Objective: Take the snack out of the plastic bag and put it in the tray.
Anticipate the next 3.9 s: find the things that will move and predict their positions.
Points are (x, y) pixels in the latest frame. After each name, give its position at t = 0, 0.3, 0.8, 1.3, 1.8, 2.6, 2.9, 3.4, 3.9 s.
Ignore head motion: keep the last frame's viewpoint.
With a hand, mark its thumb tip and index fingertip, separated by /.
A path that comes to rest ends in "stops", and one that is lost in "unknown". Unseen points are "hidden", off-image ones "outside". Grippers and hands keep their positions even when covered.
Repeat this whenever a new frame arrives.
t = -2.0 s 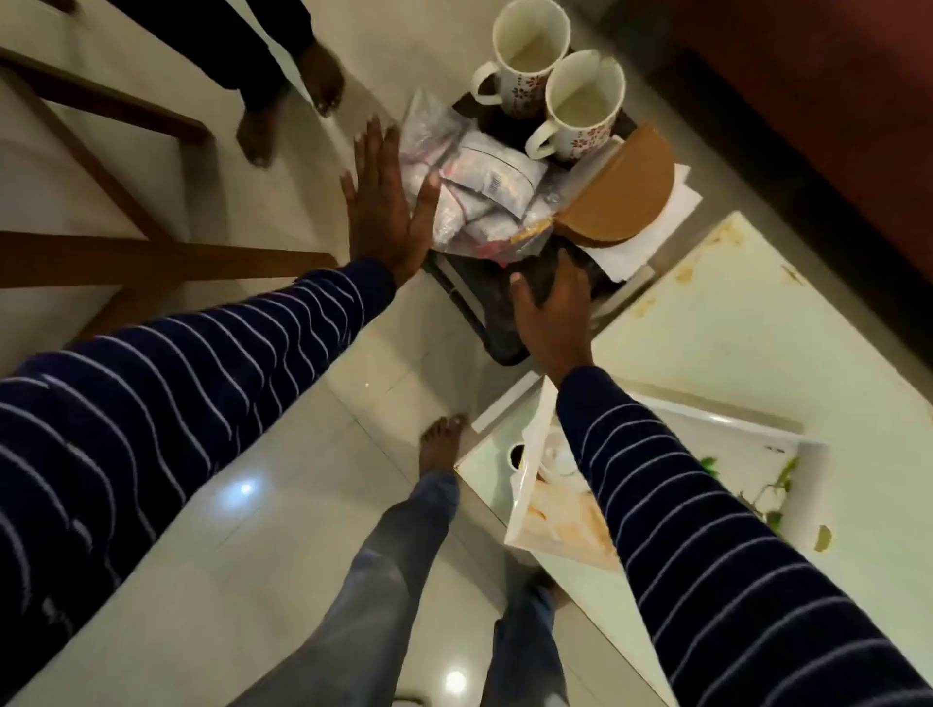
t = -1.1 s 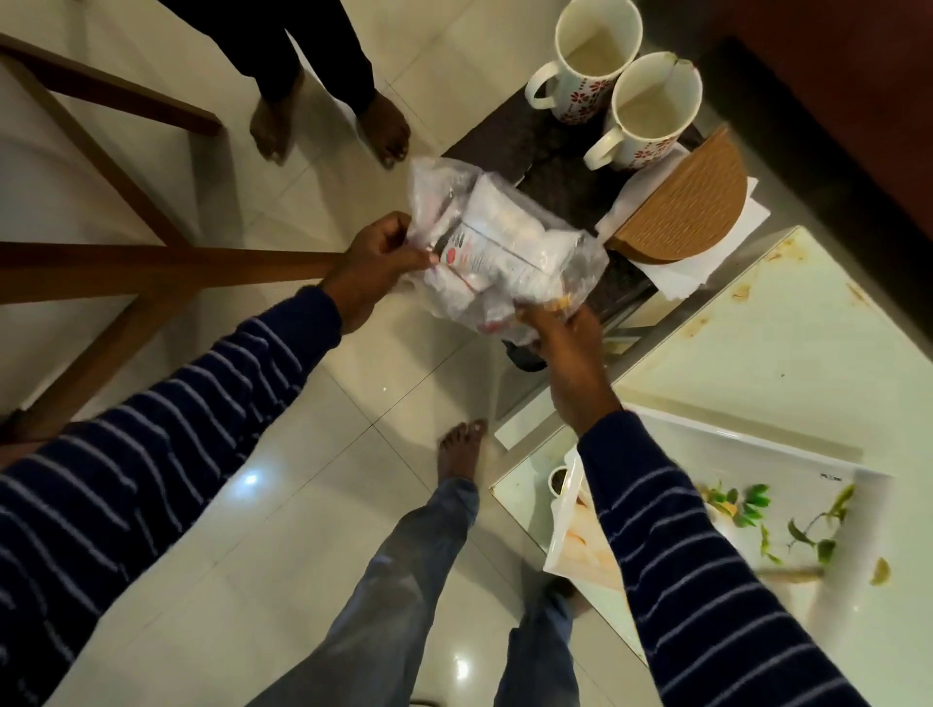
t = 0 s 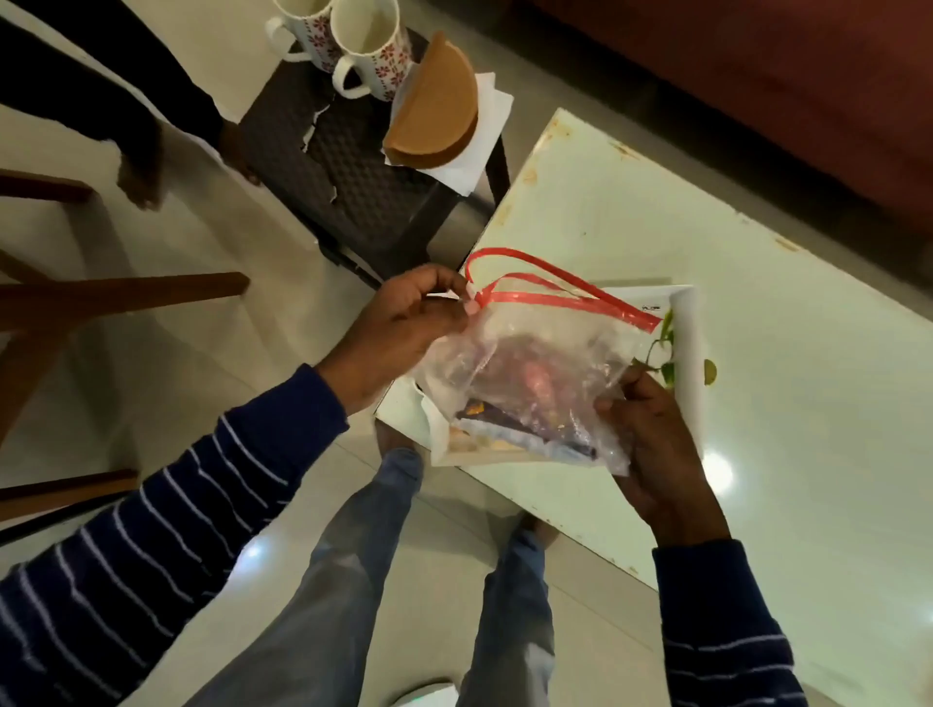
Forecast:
clear plastic bag with red zip: (536, 372) (616, 428) (863, 556) (696, 506) (635, 522) (585, 524) (608, 505) (647, 506) (583, 494)
left hand: (473, 309)/(472, 302) (533, 358)/(544, 347) (701, 440)/(754, 450) (625, 433)/(649, 423) (594, 459)/(523, 417) (569, 465)/(537, 453) (527, 458)/(513, 478) (572, 518)/(554, 541) (546, 509)/(530, 528)
right hand: (589, 406)/(577, 384) (660, 464)/(651, 428) outside (723, 510)/(714, 472) (629, 485)/(647, 507) (622, 506)/(600, 509) (713, 452)/(707, 430) (558, 474)/(555, 439) (546, 462)/(544, 437)

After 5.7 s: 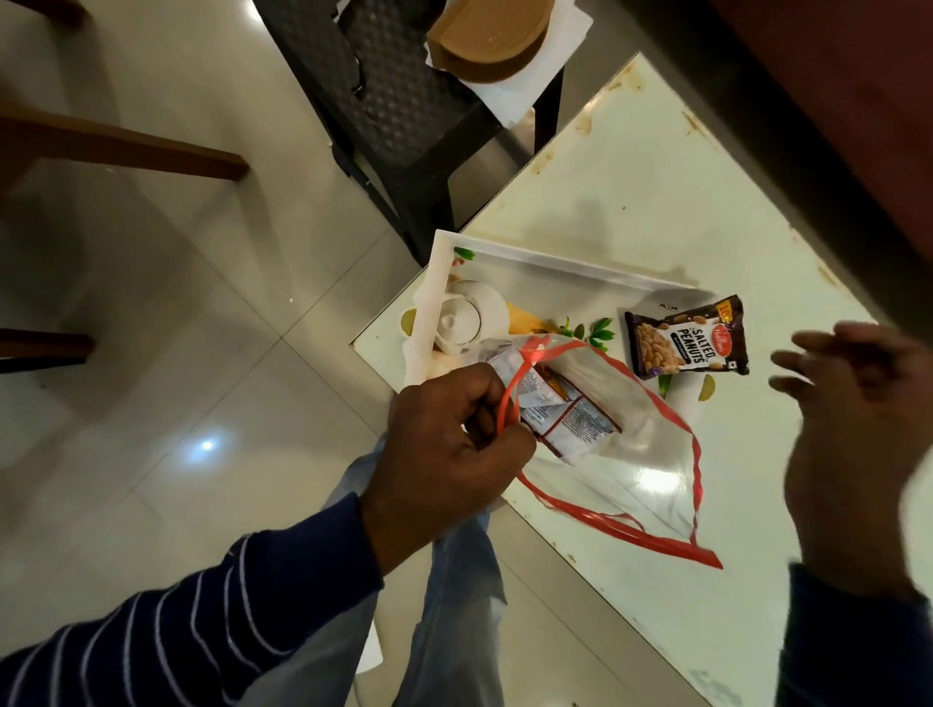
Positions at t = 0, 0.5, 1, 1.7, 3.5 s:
clear plastic bag with red zip: (598, 445) (597, 444) (559, 434) (518, 471) (515, 486)
red and yellow aloo bhujia packet: hidden hidden hidden (708, 445) (659, 416)
left hand: (534, 420)/(513, 424) (553, 517)/(530, 529) (508, 474)/(476, 489) (429, 435)/(402, 469) (448, 448)/(421, 474)

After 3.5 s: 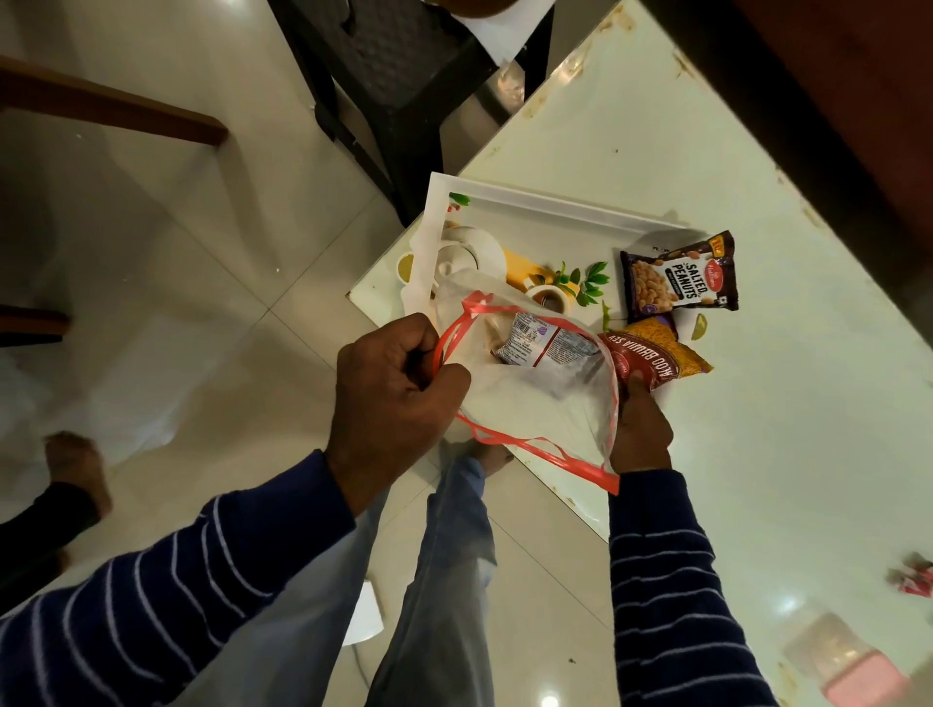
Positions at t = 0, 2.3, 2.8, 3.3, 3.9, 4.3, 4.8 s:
clear plastic bag with red zip: (528, 386) (519, 322) (527, 347) (517, 359) (522, 385) (552, 364) (511, 373)
red and yellow aloo bhujia packet: (653, 354) (675, 365) stops
red and yellow aloo bhujia packet: (551, 350) (545, 344) (622, 383) (750, 311) (641, 313) stops
left hand: (460, 356)/(436, 376) (492, 324)/(454, 293) (496, 339)/(467, 307) (442, 348)/(416, 310) (474, 362)/(432, 262) (497, 365)/(467, 241) (420, 286)/(365, 224)
right hand: (644, 370)/(624, 382) (557, 388)/(556, 380) (631, 450)/(647, 444) (764, 361)/(743, 344) (680, 330)/(688, 325) (495, 434)/(643, 278) (654, 339)/(606, 305)

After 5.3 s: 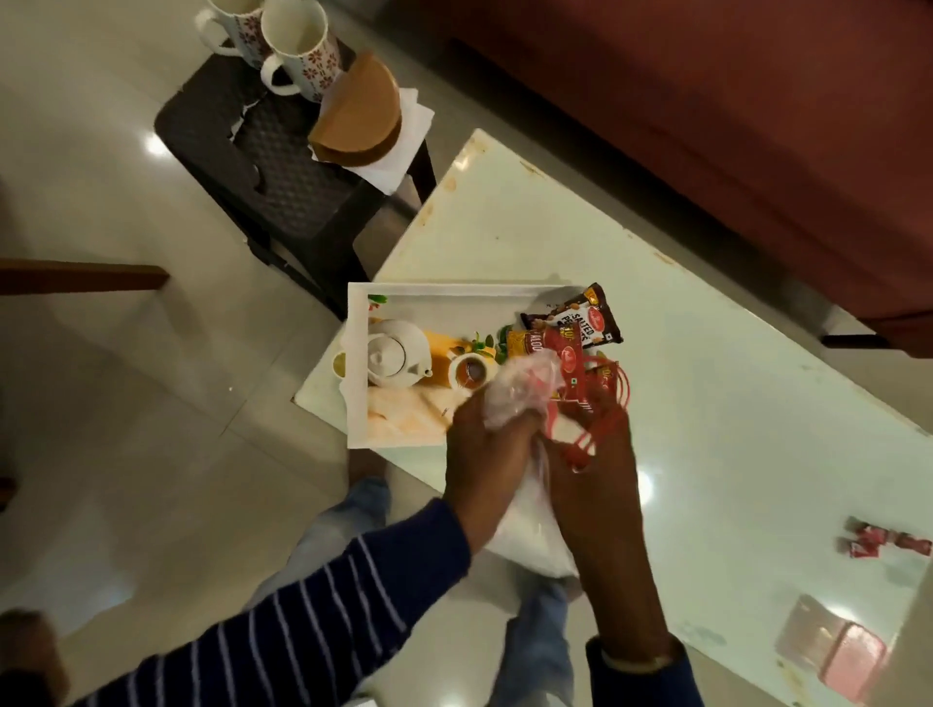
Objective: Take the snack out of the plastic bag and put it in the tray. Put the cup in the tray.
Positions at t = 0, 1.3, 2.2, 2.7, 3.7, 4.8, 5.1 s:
clear plastic bag with red zip: (536, 437) outside hidden hidden hidden hidden hidden
white mug with red flowers: (302, 47) (302, 47) (302, 47) (302, 47) (302, 47) (300, 20) (315, 20)
left hand: (540, 401)/(535, 363) outside (779, 546)/(783, 483) (389, 285)/(359, 213) (240, 104)/(221, 77) (263, 52)/(267, 62) (252, 55)/(261, 43)
right hand: (559, 434)/(600, 390) outside (878, 531)/(917, 519) (553, 310)/(580, 278) (321, 113)/(333, 95) (291, 55)/outside (292, 61)/outside

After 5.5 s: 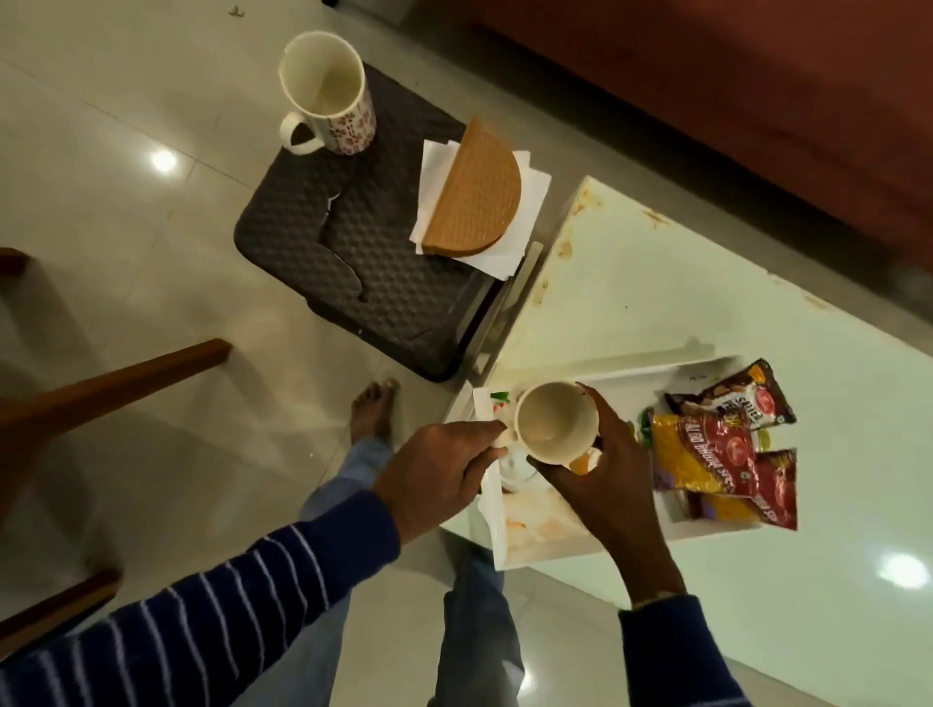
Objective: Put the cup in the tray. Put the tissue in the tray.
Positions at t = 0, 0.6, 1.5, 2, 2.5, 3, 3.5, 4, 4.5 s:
white mug with red flowers: (555, 424) (544, 434) (534, 434) stops
white mug with red flowers: (328, 92) (328, 92) (328, 92) (328, 87) (365, 265) (536, 571) (552, 528) (544, 528) (544, 528)
left hand: (506, 452)/(507, 433) (498, 449)/(500, 428) (300, 150)/(261, 99) (296, 130)/(300, 148) (325, 336)/(333, 333) (492, 607)/(497, 578) (507, 558)/(513, 534) (484, 514)/(477, 486) (446, 206)/(432, 184)
right hand: (527, 460)/(564, 392) (513, 458)/(556, 404) (385, 129)/(399, 54) (332, 132)/(344, 51) (374, 321)/(395, 227) (524, 603)/(557, 545) (535, 554)/(566, 518) (605, 551)/(624, 485) (500, 250)/(528, 238)

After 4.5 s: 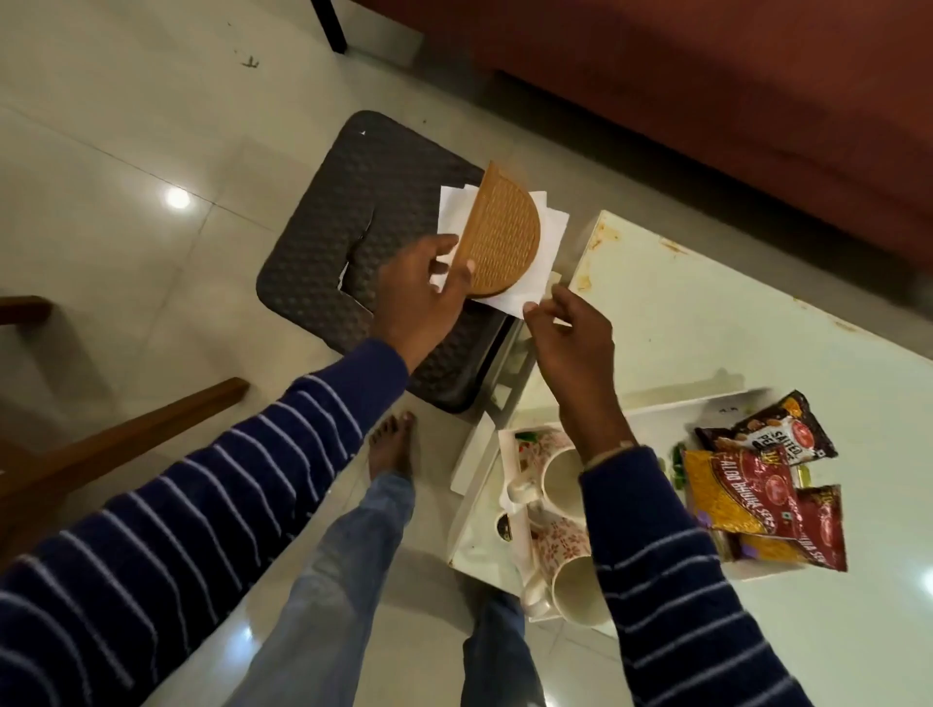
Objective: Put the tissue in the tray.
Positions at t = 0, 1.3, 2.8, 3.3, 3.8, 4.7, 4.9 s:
brown semicircular napkin holder: (499, 233) (638, 423) hidden hidden hidden (646, 512) (646, 512)
stack of white tissues: (510, 254) (510, 254) (510, 254) (495, 252) (500, 250) (570, 315) (604, 342)
left hand: (470, 255)/(454, 233) (610, 398)/(664, 370) (439, 219)/(426, 215) (442, 192)/(441, 190) (462, 187)/(469, 186) (547, 248)/(557, 257) (588, 272)/(599, 281)
right hand: (526, 297)/(551, 281) (641, 479)/(697, 447) (578, 298)/(592, 286) (553, 232)/(545, 237) (562, 214)/(556, 227) (640, 277)/(615, 276) (668, 313)/(648, 317)

